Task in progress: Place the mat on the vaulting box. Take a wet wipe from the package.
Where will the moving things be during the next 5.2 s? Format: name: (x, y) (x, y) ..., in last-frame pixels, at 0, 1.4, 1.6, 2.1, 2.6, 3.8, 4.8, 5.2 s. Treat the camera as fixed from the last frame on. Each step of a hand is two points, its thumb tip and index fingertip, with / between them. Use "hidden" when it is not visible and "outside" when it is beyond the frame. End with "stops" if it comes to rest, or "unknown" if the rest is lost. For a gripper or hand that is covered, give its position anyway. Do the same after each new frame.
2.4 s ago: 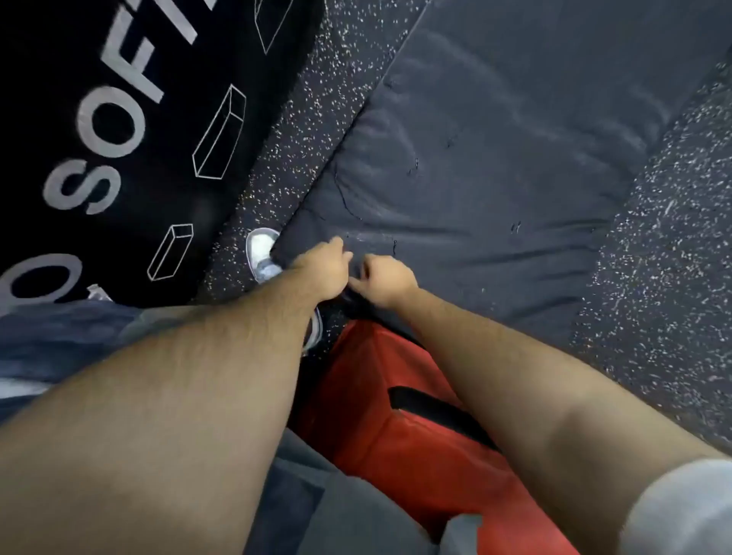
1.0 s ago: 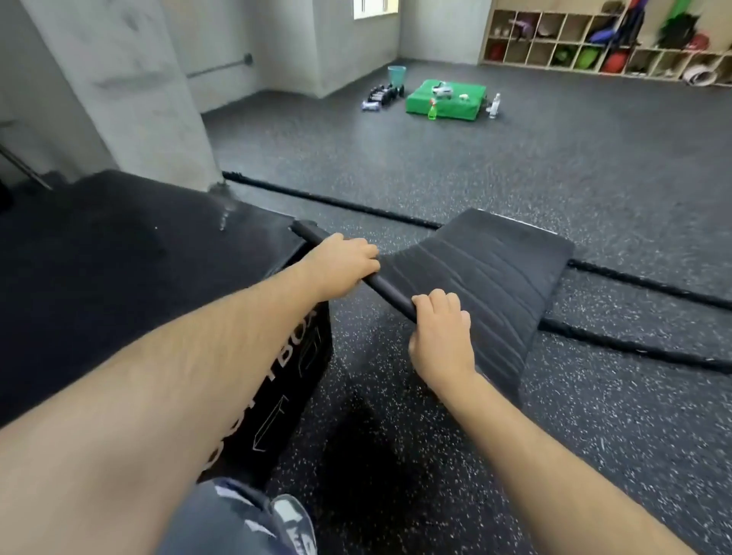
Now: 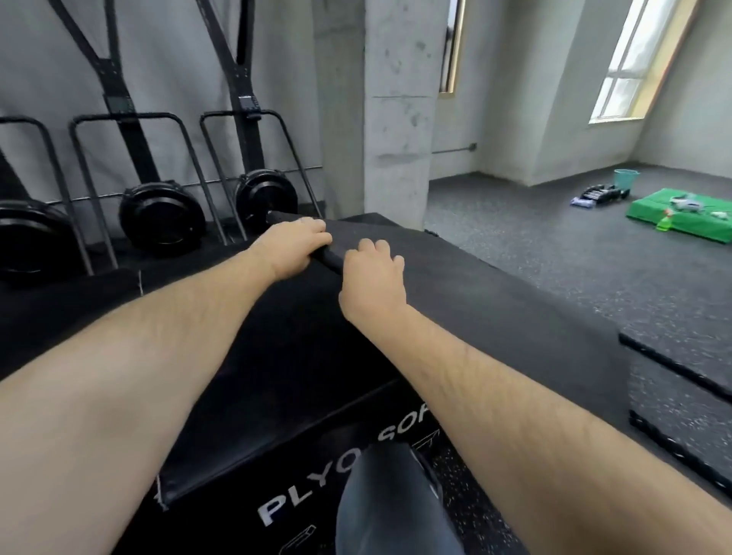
black exercise mat: (503, 315) (336, 376) (314, 390) (219, 492) (180, 553) (245, 490) stops
left hand: (303, 249)/(325, 240) (76, 378)/(79, 342) (16, 397)/(24, 355) outside outside unknown
right hand: (352, 284)/(351, 266) (99, 409)/(84, 392) (101, 418)/(75, 409) outside outside unknown

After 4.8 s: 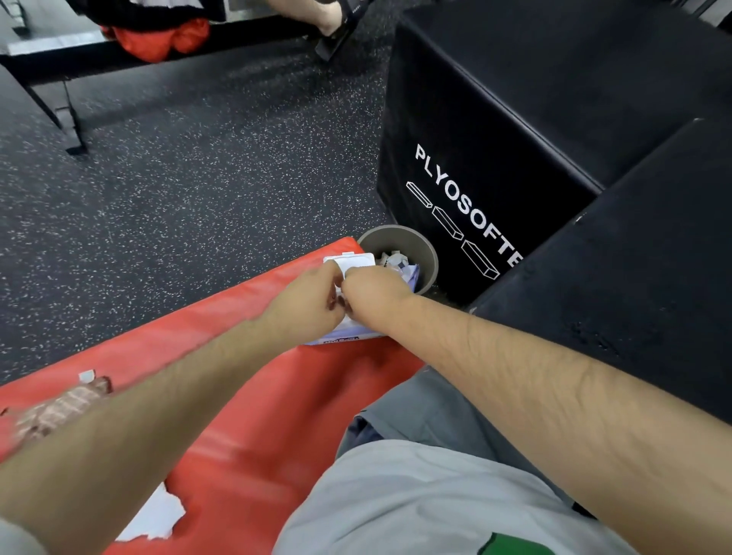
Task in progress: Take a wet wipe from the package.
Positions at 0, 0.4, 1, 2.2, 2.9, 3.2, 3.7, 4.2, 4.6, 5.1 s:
purple and white wet wipe package: (349, 320) (348, 320) (361, 305) hidden hidden hidden hidden hidden hidden hidden
white wet wipe: hidden hidden (383, 254) outside outside outside outside outside outside outside
left hand: (336, 302)/(337, 289) (344, 300)/(342, 284) (377, 266)/(365, 263) outside outside outside outside outside outside outside
right hand: (355, 292)/(352, 289) (350, 291)/(351, 286) (394, 227)/(408, 234) outside outside outside outside outside outside outside

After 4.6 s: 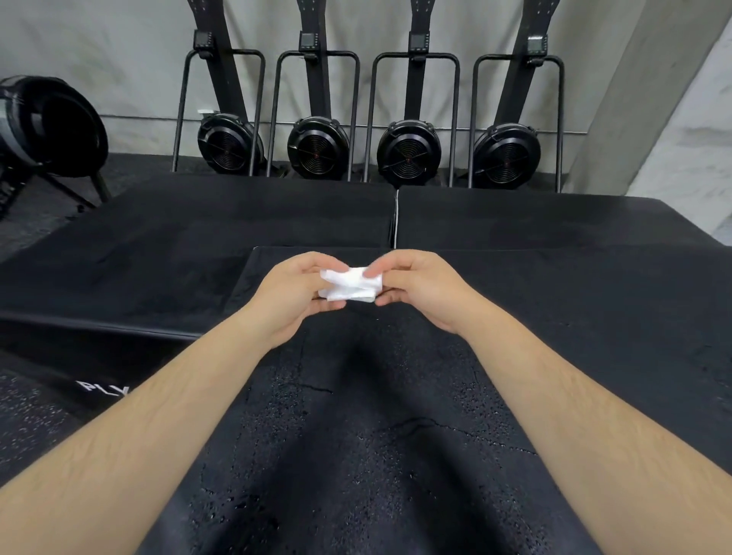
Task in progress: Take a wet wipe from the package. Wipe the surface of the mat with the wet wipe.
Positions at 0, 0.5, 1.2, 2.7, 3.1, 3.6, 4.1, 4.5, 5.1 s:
white wet wipe: (351, 285) (309, 297) (265, 298) (258, 251) (253, 257) (250, 279) (247, 277) (250, 277) (245, 285)
left hand: (335, 283)/(346, 272) (288, 292)/(297, 283) (233, 298)/(232, 285) (238, 289)/(246, 276) (238, 289)/(244, 273) (240, 294)/(243, 273) (240, 293)/(241, 271) (232, 282)/(242, 271) (240, 283)/(245, 271)
right hand: (378, 282)/(365, 278) (326, 293)/(313, 287) (275, 297)/(278, 298) (278, 251)/(269, 254) (266, 259)/(261, 258) (263, 277)/(254, 279) (261, 277)/(250, 281) (266, 275)/(255, 281) (261, 282)/(248, 289)

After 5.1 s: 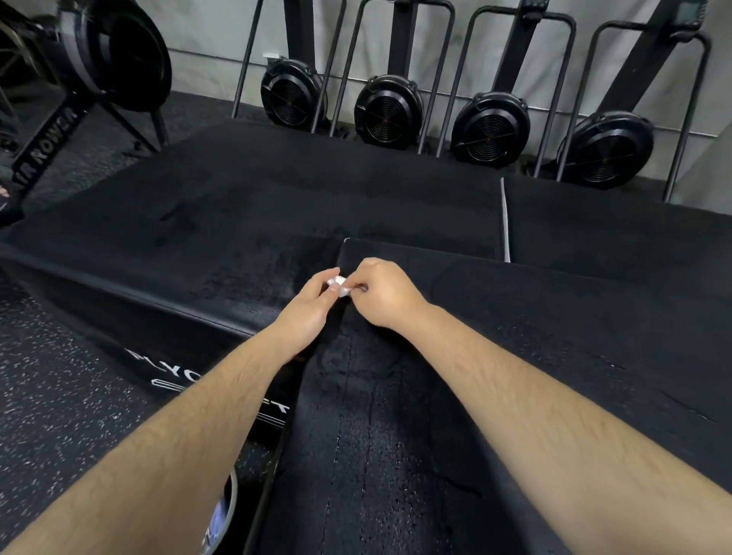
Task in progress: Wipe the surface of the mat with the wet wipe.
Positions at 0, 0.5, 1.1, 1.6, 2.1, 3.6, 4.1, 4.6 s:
white wet wipe: (340, 285) (343, 288) (341, 304) (342, 306) (337, 317) (322, 351) (340, 346) (317, 378)
left hand: (337, 283)/(341, 266) (342, 306)/(340, 273) (335, 340)/(336, 284) (333, 338)/(337, 285) (333, 339)/(335, 286) (310, 358)/(327, 309) (313, 370)/(343, 339) (295, 373)/(322, 345)
right hand: (362, 286)/(342, 289) (361, 287)/(342, 280) (362, 300)/(340, 300) (364, 311)/(344, 308) (362, 318)/(343, 315) (342, 358)/(325, 355) (357, 348)/(336, 351) (342, 384)/(325, 380)

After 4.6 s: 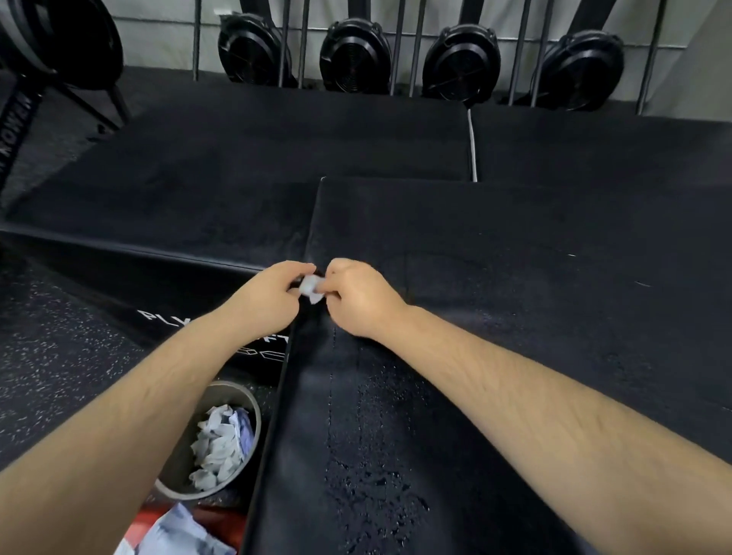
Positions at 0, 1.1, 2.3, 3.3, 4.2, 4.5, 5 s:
white wet wipe: (311, 288) (303, 337) (311, 345) (307, 361) (308, 388) (301, 403) (292, 426)
left hand: (292, 288)/(313, 265) (291, 305)/(315, 276) (287, 342)/(311, 306) (276, 357)/(315, 320) (273, 384)/(314, 354) (262, 395)/(313, 363) (276, 386)/(313, 368)
right hand: (332, 290)/(318, 291) (324, 335)/(308, 343) (332, 347)/(311, 354) (330, 364)/(307, 369) (333, 392)/(306, 394) (325, 403)/(302, 412) (317, 439)/(301, 443)

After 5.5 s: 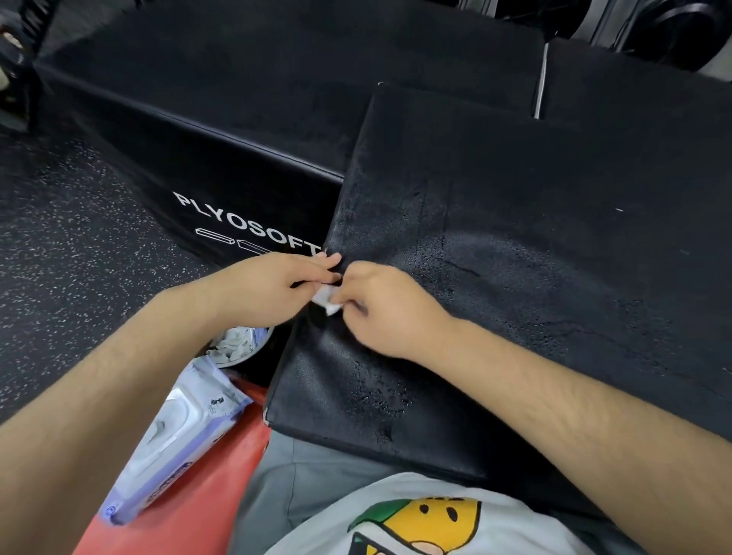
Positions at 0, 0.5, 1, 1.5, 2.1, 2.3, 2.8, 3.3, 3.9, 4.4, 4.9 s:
white wet wipe: (327, 299) (306, 330) (298, 355) (318, 332) (304, 399) (292, 411) (322, 443) (345, 433) (395, 416) (372, 379) (408, 321)
left hand: (313, 282)/(346, 275) (327, 299)/(345, 275) (329, 307)/(347, 272) (292, 321)/(327, 315) (298, 333)/(326, 318) (300, 335)/(327, 319) (312, 369)/(329, 317) (327, 380)/(355, 330) (339, 408)/(380, 351) (359, 421)/(384, 334) (360, 392)/(369, 326)
right hand: (350, 305)/(326, 310) (334, 334)/(308, 338) (329, 368)/(302, 375) (345, 334)/(321, 334) (331, 387)/(310, 398) (325, 405)/(302, 415) (351, 434)/(326, 446) (377, 432)/(353, 439) (426, 427)/(403, 424) (391, 402)/(376, 401) (431, 331)/(412, 330)

